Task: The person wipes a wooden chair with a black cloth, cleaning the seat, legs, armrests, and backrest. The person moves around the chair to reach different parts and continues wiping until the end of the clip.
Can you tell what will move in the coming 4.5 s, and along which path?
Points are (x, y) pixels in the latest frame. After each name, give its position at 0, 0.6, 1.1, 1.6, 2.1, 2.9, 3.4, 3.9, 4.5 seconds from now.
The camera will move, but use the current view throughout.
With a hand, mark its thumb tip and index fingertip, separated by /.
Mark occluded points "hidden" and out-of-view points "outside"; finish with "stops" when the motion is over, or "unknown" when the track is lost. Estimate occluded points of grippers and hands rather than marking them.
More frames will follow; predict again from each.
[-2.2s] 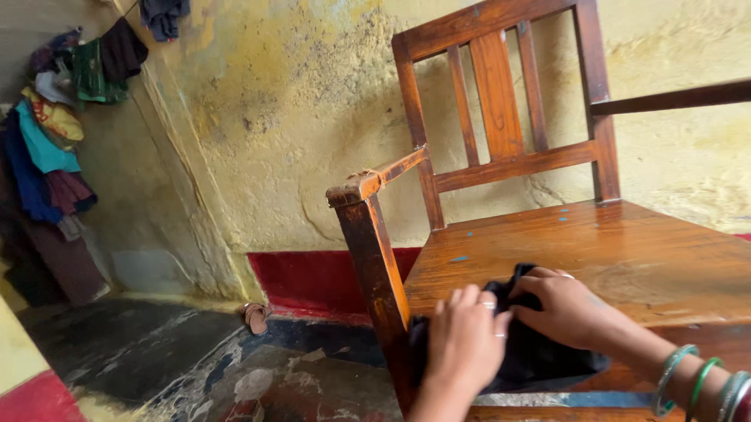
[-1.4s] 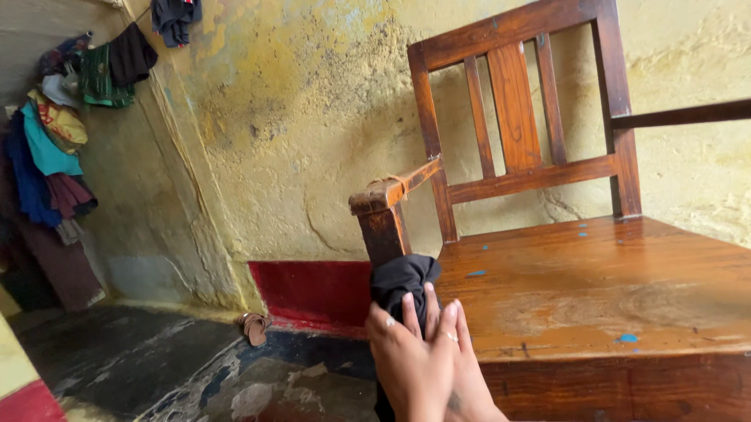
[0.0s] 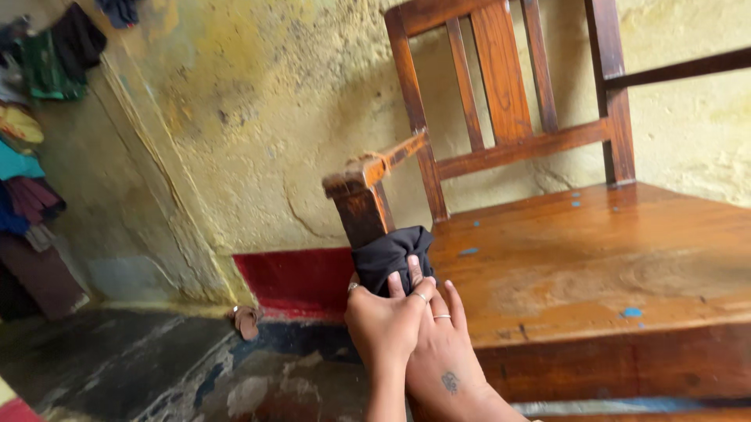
black cloth: (392, 263) (377, 188) (405, 302) (508, 355) (581, 318) (704, 311) outside outside outside
left hand: (425, 277)/(389, 269) (407, 185)/(351, 188) (419, 301)/(388, 293) (594, 327)/(469, 336) (554, 397)/(533, 304) (692, 345)/(666, 291) outside outside outside
right hand: (393, 340)/(389, 284) (381, 262)/(381, 203) (428, 373)/(413, 324) (565, 379)/(554, 323) (569, 349)/(558, 293) (726, 363)/(705, 289) outside outside outside

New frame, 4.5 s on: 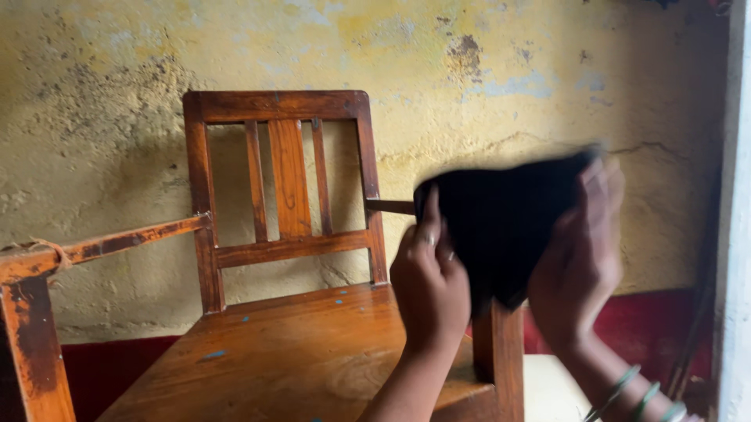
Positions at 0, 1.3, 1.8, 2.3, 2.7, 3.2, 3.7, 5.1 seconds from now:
black cloth: (502, 225) (385, 231) (423, 227) (454, 206) (508, 291) (504, 331) (469, 407) outside
left hand: (439, 239)/(434, 196) (417, 255)/(398, 228) (422, 247)/(435, 236) (435, 184)/(411, 167) (534, 212)/(464, 197) (533, 297)/(488, 299) outside/(512, 381) outside
right hand: (576, 217)/(587, 176) (406, 234)/(403, 203) (450, 235)/(465, 208) (474, 206)/(519, 200) (500, 240)/(504, 225) (488, 288)/(506, 283) outside/(514, 407) outside

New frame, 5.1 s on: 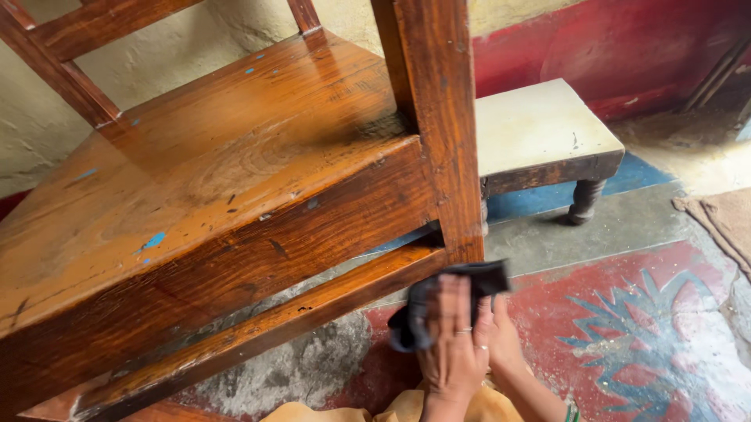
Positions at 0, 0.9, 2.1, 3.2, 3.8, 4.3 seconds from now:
black cloth: (444, 302) (472, 337) (456, 313) (451, 301) (454, 304) (451, 288)
left hand: (486, 312)/(461, 279) (493, 338)/(491, 334) (484, 308)/(471, 297) (474, 296)/(460, 283) (476, 299)/(461, 284) (477, 285)/(459, 271)
right hand: (482, 298)/(489, 287) (472, 341)/(473, 309) (468, 315)/(465, 281) (448, 304)/(467, 265) (464, 289)/(475, 267) (471, 281)/(479, 256)

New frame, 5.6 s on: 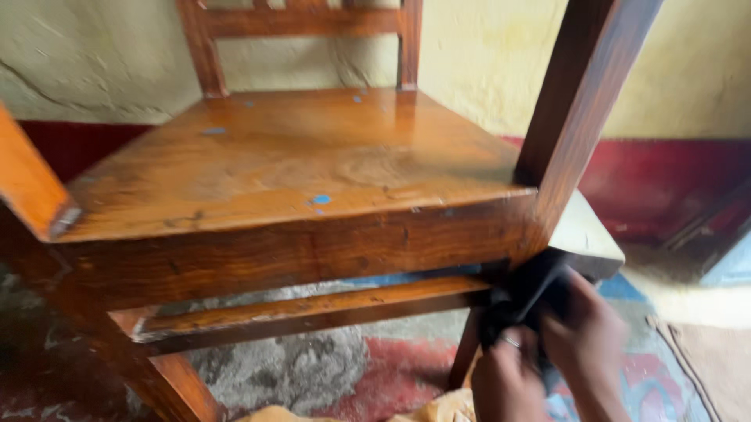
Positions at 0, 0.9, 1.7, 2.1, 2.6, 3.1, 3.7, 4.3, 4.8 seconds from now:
black cloth: (524, 305) (410, 295) (417, 286) (432, 286) (240, 315) (441, 281) (284, 308) (368, 292) (447, 264)
left hand: (529, 328)/(529, 322) (362, 326)/(355, 289) (386, 294)/(379, 284) (411, 298)/(406, 280) (193, 342)/(187, 311) (421, 293)/(410, 271) (262, 346)/(257, 327) (343, 293)/(342, 280) (431, 268)/(429, 266)
right hand: (536, 295)/(549, 260) (385, 314)/(387, 273) (415, 304)/(412, 265) (428, 311)/(437, 261) (212, 353)/(217, 293) (438, 315)/(444, 254) (282, 353)/(282, 293) (376, 321)/(377, 264) (465, 287)/(459, 244)

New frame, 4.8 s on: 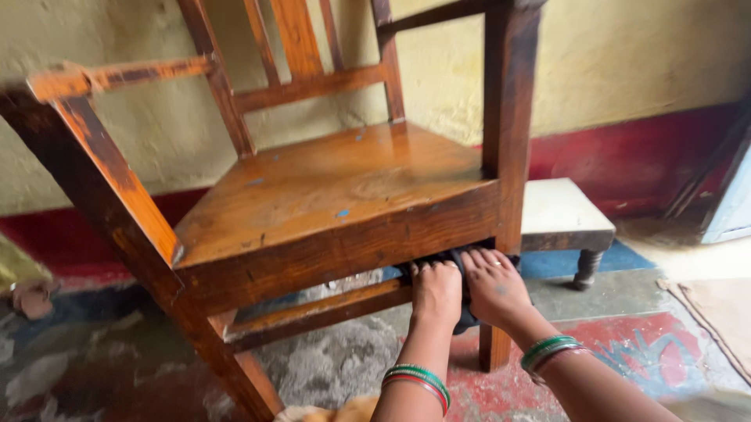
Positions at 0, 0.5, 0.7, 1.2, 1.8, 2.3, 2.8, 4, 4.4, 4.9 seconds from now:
black cloth: (462, 275) (467, 289) (429, 307) (342, 319) (387, 317) (238, 394) (263, 397) (283, 413) (289, 416) (264, 397)
left hand: (450, 281)/(449, 280) (454, 298)/(450, 290) (405, 319)/(407, 314) (317, 329)/(296, 325) (363, 344)/(366, 316) (213, 408)/(191, 394) (224, 390)/(242, 382) (252, 403)/(263, 394) (256, 410)/(267, 403) (235, 391)/(246, 382)
right hand: (479, 292)/(469, 258) (467, 310)/(470, 275) (430, 329)/(428, 297) (365, 328)/(347, 308) (397, 336)/(383, 304) (257, 406)/(271, 360) outside/(259, 401) outside/(275, 403) outside/(276, 410) (258, 414)/(249, 384)

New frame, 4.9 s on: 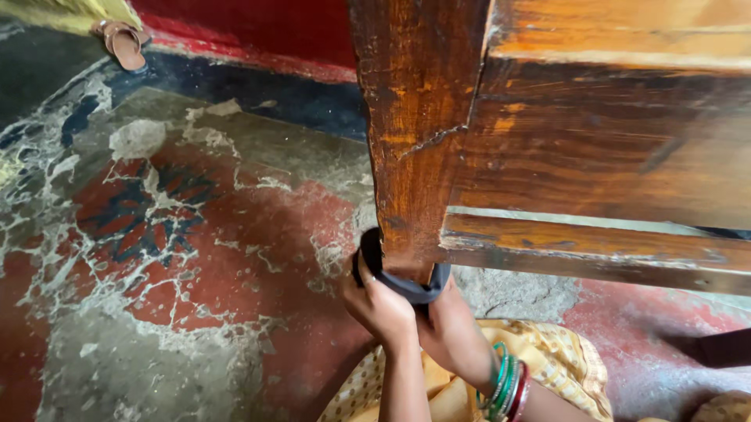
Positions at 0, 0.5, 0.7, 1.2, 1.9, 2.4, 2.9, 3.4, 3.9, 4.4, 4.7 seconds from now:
black cloth: (405, 284) (406, 311) (410, 265) hidden outside outside outside outside outside outside outside
left hand: (362, 255)/(373, 245) (373, 281)/(386, 281) (370, 243)/(382, 248) unknown
right hand: (396, 306)/(395, 263) (405, 328)/(410, 296) (419, 296)/(417, 274) unknown

